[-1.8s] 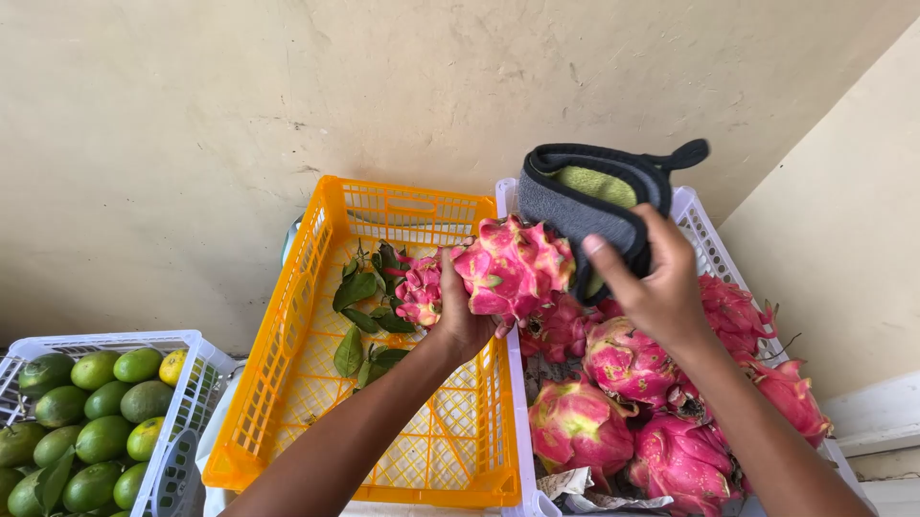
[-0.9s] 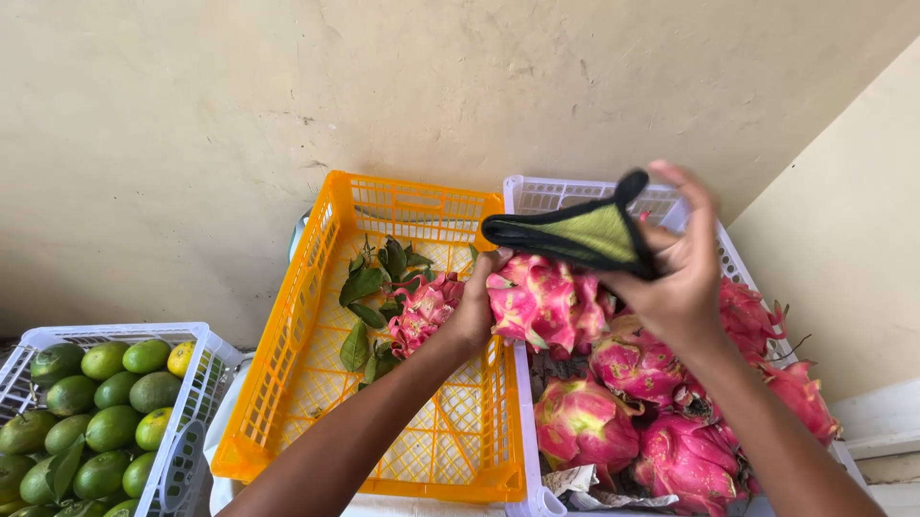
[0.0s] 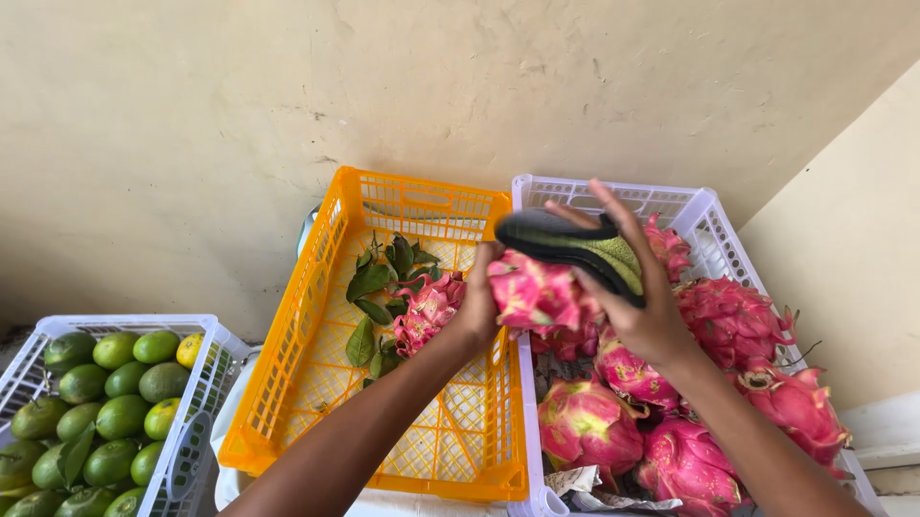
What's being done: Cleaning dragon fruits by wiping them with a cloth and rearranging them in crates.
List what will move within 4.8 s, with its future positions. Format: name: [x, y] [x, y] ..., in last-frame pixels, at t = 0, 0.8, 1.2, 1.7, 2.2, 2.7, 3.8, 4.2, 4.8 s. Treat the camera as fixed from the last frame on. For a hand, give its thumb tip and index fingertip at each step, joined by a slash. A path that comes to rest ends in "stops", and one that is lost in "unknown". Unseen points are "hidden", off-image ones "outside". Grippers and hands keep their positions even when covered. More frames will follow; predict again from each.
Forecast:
pink dragon fruit: [538, 290] [584, 256] [579, 261] [543, 297] [589, 285] [594, 307] [525, 214] [554, 252] [578, 265]
gray and green cloth: [579, 248] [662, 217] [651, 215] [572, 263] [681, 206] [594, 255] [548, 267] [656, 224] [632, 240]
left hand: [506, 240]/[538, 263] [592, 286]/[544, 221] [612, 339]/[534, 205] [587, 324]/[533, 237] [603, 341]/[558, 247] [598, 357]/[579, 256] [499, 201]/[546, 220] [515, 219]/[550, 233] [583, 271]/[568, 209]
right hand: [569, 272]/[594, 183] [651, 223]/[607, 233] [625, 212]/[586, 252] [539, 308]/[559, 231] [698, 184]/[691, 185] [589, 277]/[586, 261] [538, 308]/[515, 278] [668, 196]/[692, 199] [590, 263]/[597, 206]

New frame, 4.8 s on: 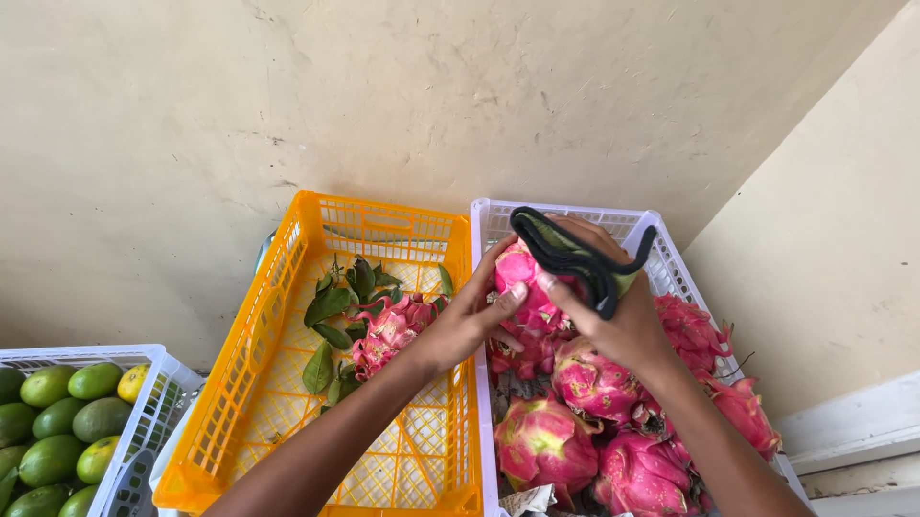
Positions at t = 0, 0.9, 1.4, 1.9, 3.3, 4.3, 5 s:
pink dragon fruit: [529, 284] [539, 287] [491, 261] [500, 256] [541, 338] [483, 261] [536, 250]
gray and green cloth: [576, 260] [623, 236] [562, 258] [671, 220] [558, 288] [533, 263] [609, 236]
left hand: [532, 290]/[520, 231] [547, 360]/[501, 253] [497, 289]/[489, 250] [523, 298]/[471, 232] [531, 328]/[547, 278] [462, 237]/[498, 251] [506, 275]/[504, 266]
right hand: [539, 282]/[544, 228] [602, 229]/[588, 237] [571, 272]/[542, 244] [667, 228]/[672, 221] [553, 294]/[532, 297] [509, 297]/[515, 236] [581, 254]/[604, 199]

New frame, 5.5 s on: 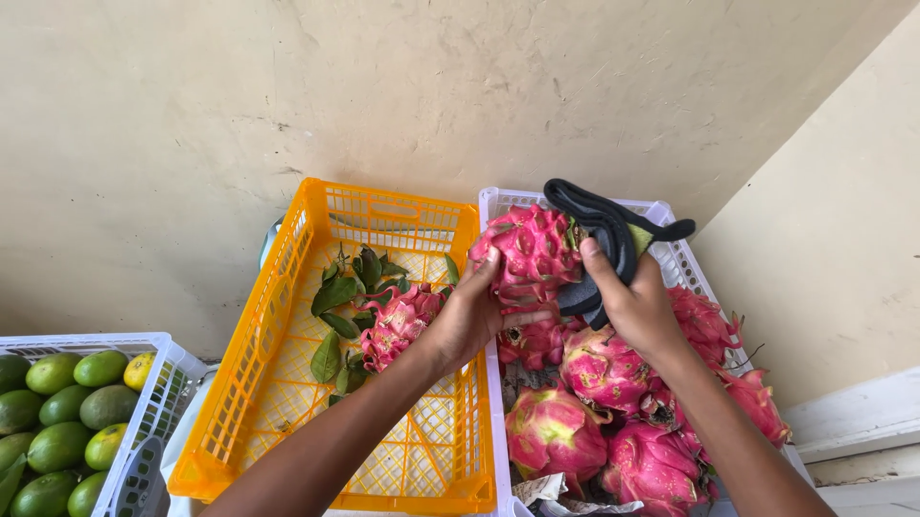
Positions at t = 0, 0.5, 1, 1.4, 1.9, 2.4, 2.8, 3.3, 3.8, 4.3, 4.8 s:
pink dragon fruit: [529, 253] [555, 260] [561, 259] [565, 247] [527, 254] [575, 300] [580, 314] [533, 273] [536, 280] [507, 238] [541, 246]
gray and green cloth: [604, 241] [625, 246] [631, 245] [629, 262] [682, 216] [688, 220] [610, 251] [601, 267] [599, 308] [640, 246] [611, 243]
left hand: [501, 249]/[507, 229] [525, 280]/[517, 222] [531, 277]/[517, 220] [563, 301]/[517, 221] [525, 281]/[503, 240] [569, 354]/[557, 256] [584, 357]/[560, 252] [546, 327]/[523, 235] [526, 319]/[541, 242] [509, 242]/[601, 266] [531, 278]/[594, 280]
right hand: [581, 249]/[594, 278] [604, 221]/[602, 237] [614, 221]/[615, 231] [610, 226]/[588, 238] [675, 228]/[702, 184] [698, 206]/[696, 198] [600, 254]/[632, 276] [616, 296]/[584, 275] [633, 372]/[594, 327] [647, 237]/[649, 212] [609, 236]/[571, 226]

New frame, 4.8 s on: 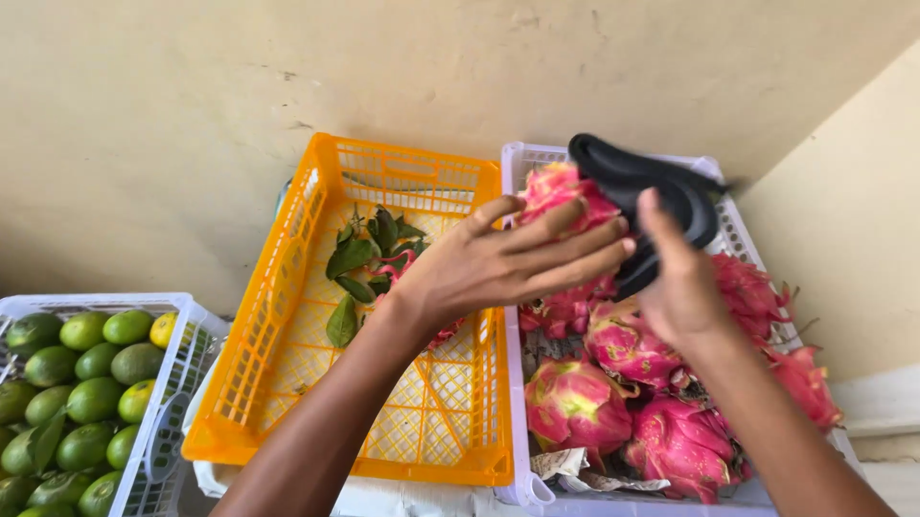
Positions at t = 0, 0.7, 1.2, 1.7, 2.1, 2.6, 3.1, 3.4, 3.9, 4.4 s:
pink dragon fruit: [565, 208] [611, 231] [585, 244] [521, 184] [528, 207] [535, 207] [539, 253] [566, 242] [570, 249] [575, 263]
gray and green cloth: [647, 204] [664, 206] [668, 214] [544, 255] [651, 202] [506, 354] [597, 230] [724, 217] [724, 202] [660, 182]
left hand: [552, 245]/[626, 248] [559, 218]/[559, 173] [600, 324]/[564, 205] [497, 219]/[534, 206] [511, 217]/[526, 203] [512, 206]/[533, 209] [555, 279]/[533, 206] [564, 273]/[545, 207] [569, 289]/[548, 208] [572, 315]/[554, 214]
right hand: [645, 197]/[601, 185] [657, 191]/[609, 196] [647, 211]/[614, 217] [552, 284]/[527, 240] [636, 235]/[658, 169] [520, 378]/[491, 353] [586, 262]/[578, 223] [687, 305]/[684, 215] [732, 203]/[745, 178] [666, 180]/[675, 156]

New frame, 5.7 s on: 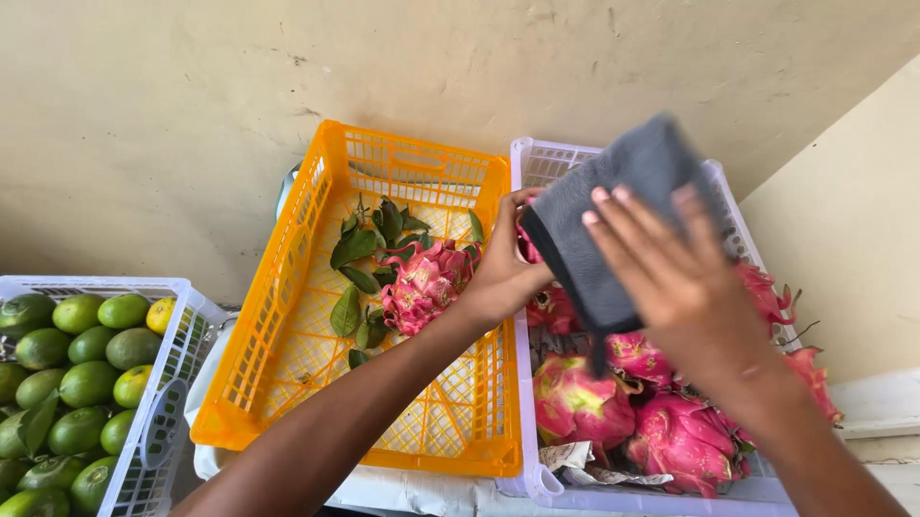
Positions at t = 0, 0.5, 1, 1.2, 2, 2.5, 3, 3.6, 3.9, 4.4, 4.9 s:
pink dragon fruit: [532, 234] [562, 215] [556, 197] [553, 203] [531, 200] [532, 152] [530, 191] [536, 190] [580, 219] [502, 221] [540, 209]
gray and green cloth: [618, 223] [736, 242] [575, 291] [585, 340] [668, 266] [553, 232] [479, 339] [607, 223] [655, 227] [584, 234] [579, 304]
left hand: [577, 261]/[545, 195] [549, 214]/[530, 174] [514, 188]/[568, 208] [511, 189]/[550, 206] [472, 182]/[526, 175] [481, 189]/[529, 175] [459, 159]/[513, 164] [488, 170]/[607, 204] [536, 229]/[557, 219] [486, 223]/[531, 229] [478, 211]/[563, 257]
right hand: [666, 263]/[592, 216] [764, 269]/[777, 210] [565, 326]/[524, 295] [599, 376]/[598, 307] [709, 259]/[729, 263] [547, 263]/[534, 204] [505, 369]/[452, 354] [579, 254]/[610, 188] [634, 275]/[676, 204] [569, 360]/[568, 215] [637, 344]/[541, 318]

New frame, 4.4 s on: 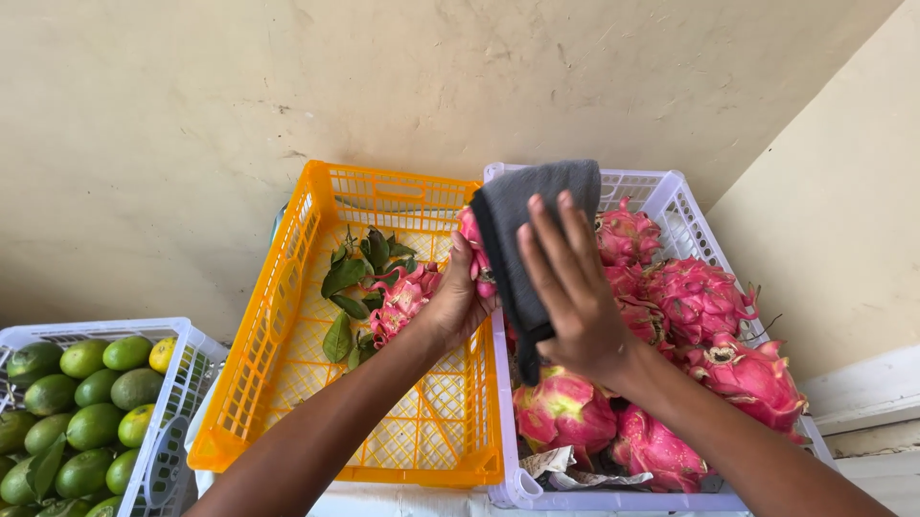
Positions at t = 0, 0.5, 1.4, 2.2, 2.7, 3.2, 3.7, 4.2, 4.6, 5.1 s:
pink dragon fruit: [476, 240] [510, 226] [499, 218] [528, 240] [552, 259] [557, 267] [562, 276] [528, 250] [547, 256] [570, 263]
gray and green cloth: [532, 244] [524, 306] [450, 331] [533, 261] [743, 160] [533, 259] [654, 178] [620, 277] [508, 268] [801, 208]
left hand: [459, 243]/[505, 245] [453, 231]/[536, 269] [484, 237]/[520, 235] [537, 297]/[521, 229] [554, 315]/[530, 210] [545, 314]/[520, 224] [566, 342]/[544, 223] [552, 308]/[508, 212] [560, 309]/[552, 222] [539, 304]/[562, 236]
right hand: [527, 359]/[518, 228] [564, 334]/[500, 323] [472, 355]/[431, 337] [509, 386]/[495, 272] [732, 230]/[778, 127] [510, 382]/[490, 275] [665, 199]/[654, 157] [671, 265]/[623, 254] [497, 389]/[471, 308] [826, 226]/[864, 207]

